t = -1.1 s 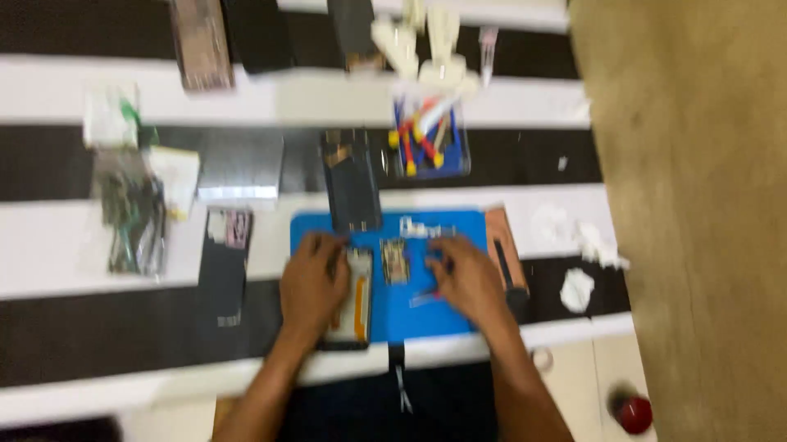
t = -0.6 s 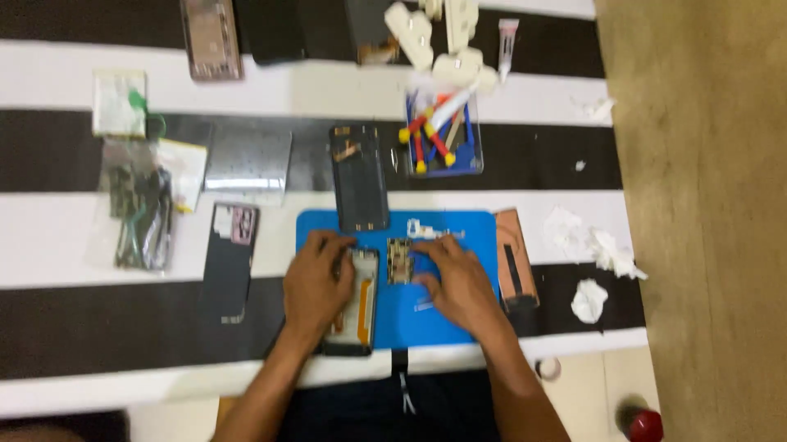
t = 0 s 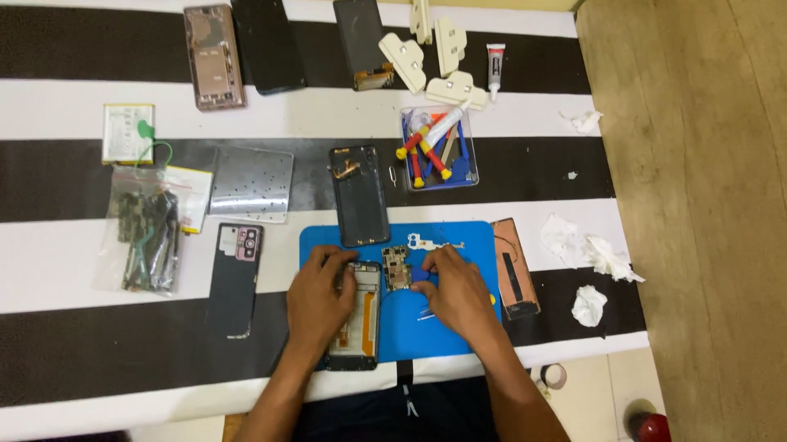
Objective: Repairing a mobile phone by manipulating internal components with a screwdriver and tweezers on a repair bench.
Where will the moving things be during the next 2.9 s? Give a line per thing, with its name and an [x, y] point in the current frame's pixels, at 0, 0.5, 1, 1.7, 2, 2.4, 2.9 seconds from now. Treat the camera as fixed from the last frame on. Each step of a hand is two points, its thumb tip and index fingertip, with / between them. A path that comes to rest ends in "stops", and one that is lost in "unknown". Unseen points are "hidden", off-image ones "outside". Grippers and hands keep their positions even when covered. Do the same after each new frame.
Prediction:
thin black antenna cable: [396, 291] [445, 269] [501, 243] [504, 245] [445, 234] [441, 236] [439, 236]
right hand: [419, 285]/[424, 271] [446, 273]/[454, 270] [506, 265]/[497, 251] [480, 271]/[473, 262] [424, 272]/[419, 274] [423, 258]/[420, 262] [426, 256]/[423, 261]

